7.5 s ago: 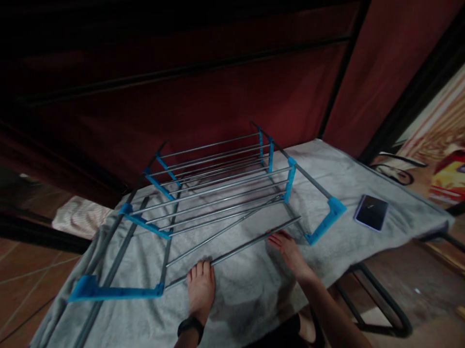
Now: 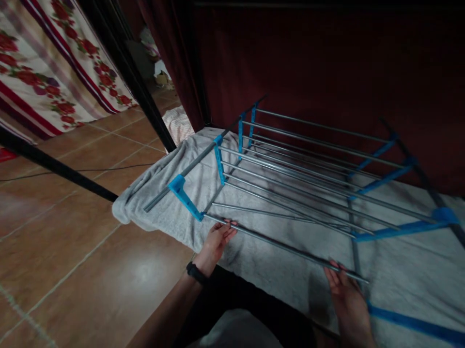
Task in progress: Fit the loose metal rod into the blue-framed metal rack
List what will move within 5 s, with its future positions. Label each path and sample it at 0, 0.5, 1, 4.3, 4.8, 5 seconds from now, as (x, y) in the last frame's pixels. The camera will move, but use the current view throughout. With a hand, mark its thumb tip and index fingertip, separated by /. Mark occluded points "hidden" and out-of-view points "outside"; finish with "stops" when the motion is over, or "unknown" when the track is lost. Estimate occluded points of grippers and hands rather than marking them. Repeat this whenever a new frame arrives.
silver metal rod: (276, 245) (272, 239) (274, 238) (270, 234) stops
left hand: (230, 225)/(229, 222) (236, 227)/(232, 225) (235, 224)/(232, 225) (218, 205)/(219, 206) (218, 202)/(216, 208) (218, 202)/(214, 210)

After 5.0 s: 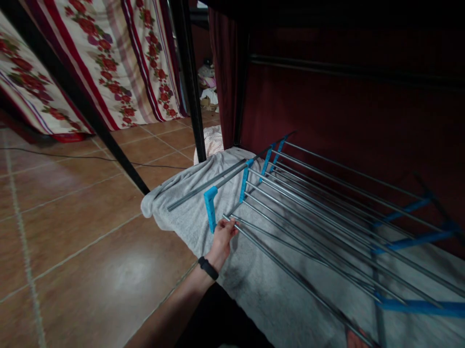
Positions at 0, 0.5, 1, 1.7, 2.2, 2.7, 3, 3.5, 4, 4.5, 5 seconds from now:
silver metal rod: (282, 266) (286, 272) (289, 273) (288, 274) (285, 275) (299, 278) (288, 271) (291, 271) (291, 272) stops
left hand: (236, 218)/(230, 225) (243, 224)/(239, 228) (233, 218)/(232, 222) (232, 232)/(225, 226) unknown

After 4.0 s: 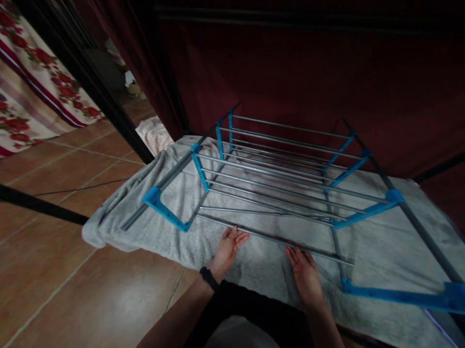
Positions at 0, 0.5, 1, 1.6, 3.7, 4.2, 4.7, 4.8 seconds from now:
silver metal rod: (267, 236) (266, 238) (267, 239) (268, 238) (236, 220) (236, 219) (236, 174) (236, 159)
left hand: (239, 226)/(236, 231) (239, 228)/(238, 229) (240, 230)/(237, 228) (239, 228)/(237, 228) (202, 194)/(210, 192) (213, 196)/(220, 191) (251, 201)/(256, 189) (251, 189)/(255, 175)

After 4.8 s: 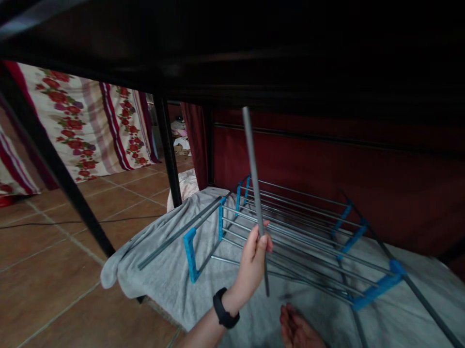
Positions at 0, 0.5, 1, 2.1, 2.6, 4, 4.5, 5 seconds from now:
silver metal rod: (259, 215) (305, 268) (284, 278) (263, 291) (267, 294) (282, 305) (282, 309) (278, 307)
left hand: (269, 237)/(271, 228) (300, 275)/(307, 270) (280, 281)/(288, 284) (237, 281)/(241, 282) (233, 277)/(234, 274) (218, 268)/(210, 261) (221, 271)/(211, 268) (225, 271)/(220, 273)
right hand: (290, 314)/(289, 308) (324, 310)/(326, 306) (358, 307)/(357, 302) (349, 327)/(350, 333) (345, 335)/(350, 341) unknown

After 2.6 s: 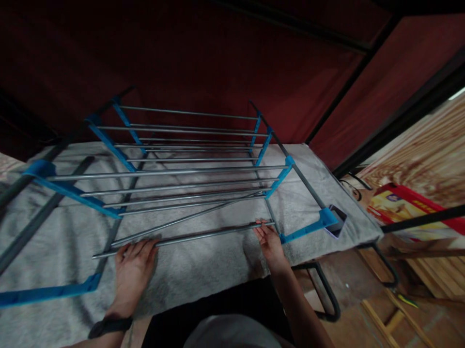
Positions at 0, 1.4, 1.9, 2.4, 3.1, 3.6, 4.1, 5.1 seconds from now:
silver metal rod: (200, 237) (215, 236) (215, 240) (211, 241) (210, 241) (212, 242) (202, 241) (211, 243)
left hand: (155, 249)/(159, 242) (123, 258)/(105, 258) (130, 258)/(112, 265) (137, 254)/(131, 259) (146, 250)/(139, 257) (146, 253)/(141, 255) (148, 256)/(140, 257) (146, 256)/(142, 251)

